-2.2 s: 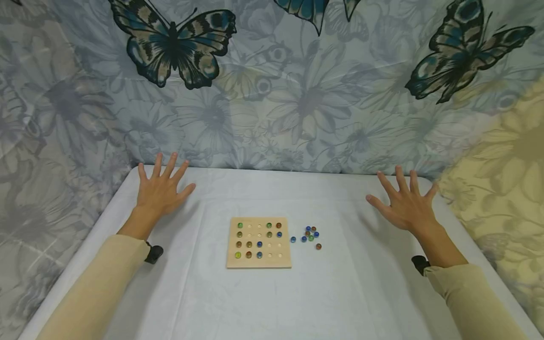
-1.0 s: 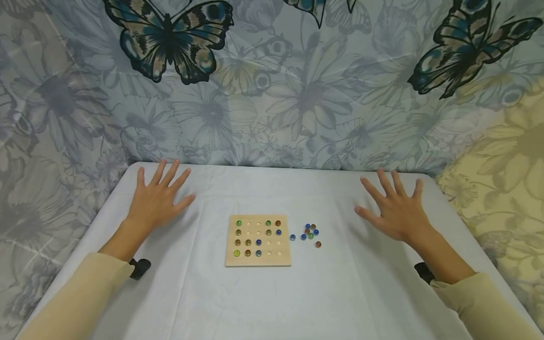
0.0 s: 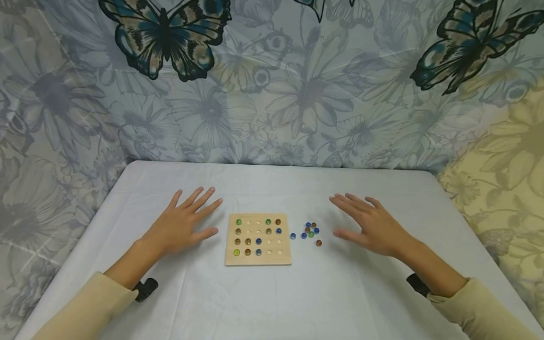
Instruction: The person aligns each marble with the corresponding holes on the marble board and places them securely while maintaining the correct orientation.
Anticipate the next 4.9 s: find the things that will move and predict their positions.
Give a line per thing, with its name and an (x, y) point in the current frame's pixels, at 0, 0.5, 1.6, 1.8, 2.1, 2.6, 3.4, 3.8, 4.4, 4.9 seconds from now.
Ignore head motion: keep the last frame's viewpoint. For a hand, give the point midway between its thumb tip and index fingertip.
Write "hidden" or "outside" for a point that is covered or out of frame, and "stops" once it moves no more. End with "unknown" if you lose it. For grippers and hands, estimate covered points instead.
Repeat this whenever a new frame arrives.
amber glass marble: (319, 243) (319, 243) (318, 243) (318, 244) (318, 244) (314, 244) (294, 242) (282, 247) (279, 251) (280, 252)
left hand: (225, 214) (235, 229) unknown
right hand: (340, 217) (332, 231) (325, 242) (325, 243) (325, 244) (320, 243) (300, 240) (287, 246) (284, 250) (296, 233)

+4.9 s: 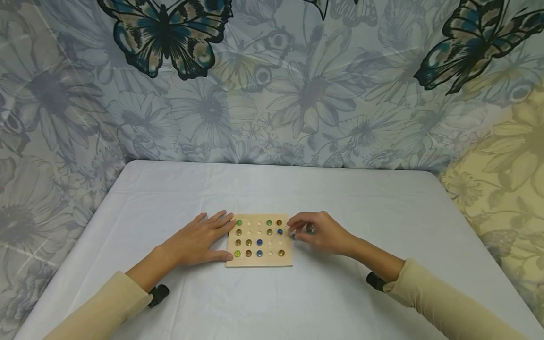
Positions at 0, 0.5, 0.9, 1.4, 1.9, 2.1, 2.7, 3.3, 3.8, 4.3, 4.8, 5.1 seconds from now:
blue glass marble: (313, 230) (313, 230) (313, 230) (317, 231) (317, 231) (317, 231) (306, 230) (286, 239) (280, 242) stops
right hand: (298, 234) (317, 220) (324, 223) (324, 230) (323, 231) (323, 230) (313, 228) (290, 238) (285, 242) (290, 234) (309, 215) (313, 216)

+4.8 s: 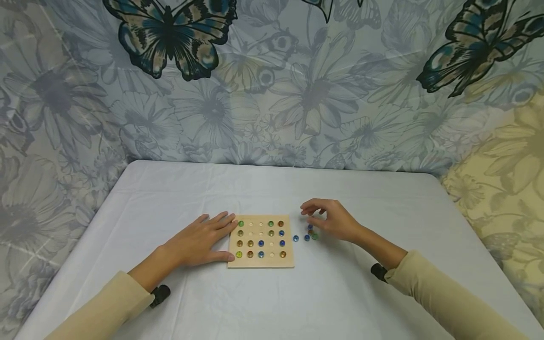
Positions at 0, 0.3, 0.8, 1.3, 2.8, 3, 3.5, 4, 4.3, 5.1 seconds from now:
amber glass marble: (312, 219) (312, 219) (312, 218) (310, 219) (272, 242) stops
right hand: (311, 216) (315, 217) (317, 219) (316, 218) (276, 242) (275, 244) (279, 239) (303, 226) (313, 228) (321, 234)

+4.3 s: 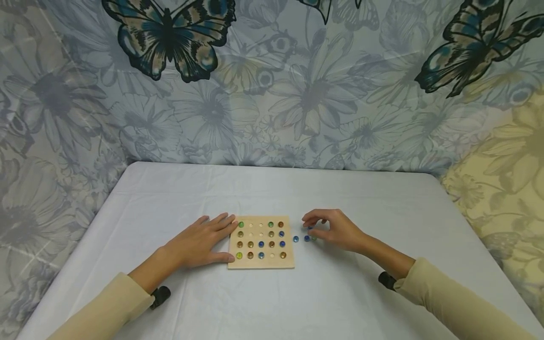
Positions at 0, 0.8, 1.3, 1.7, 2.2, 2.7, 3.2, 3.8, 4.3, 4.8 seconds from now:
green glass marble: (314, 238) (314, 237) (314, 237) (313, 236) (298, 236) (278, 244) (271, 250) (272, 255) stops
right hand: (313, 229) (320, 235) (319, 236) (317, 234) (304, 234) (283, 242) (276, 251) (278, 245) (300, 222) (312, 223)

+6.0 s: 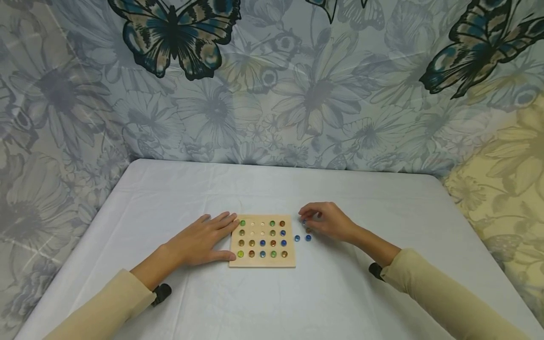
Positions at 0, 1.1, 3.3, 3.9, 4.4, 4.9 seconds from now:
blue glass marble: (303, 222) (270, 224) (262, 232) stops
amber glass marble: (309, 230) hidden (307, 229) (307, 228) (303, 223) (288, 216)
right hand: (309, 221) (273, 225) (312, 227) (313, 229) (309, 223) (293, 216)

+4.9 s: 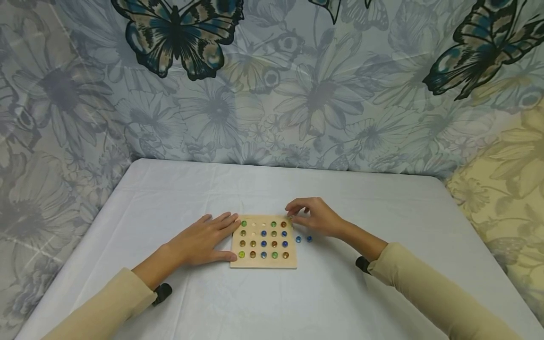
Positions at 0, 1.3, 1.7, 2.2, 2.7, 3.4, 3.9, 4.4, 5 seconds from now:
amber glass marble: (290, 217) (263, 222) stops
blue glass marble: (309, 239) (309, 239) (309, 239) (309, 239) (309, 239) (309, 239) (310, 239) (307, 234) (297, 222)
right hand: (295, 217) (268, 221) (270, 218) (297, 215) (312, 225) (315, 238) (314, 237) (314, 233) (302, 220)

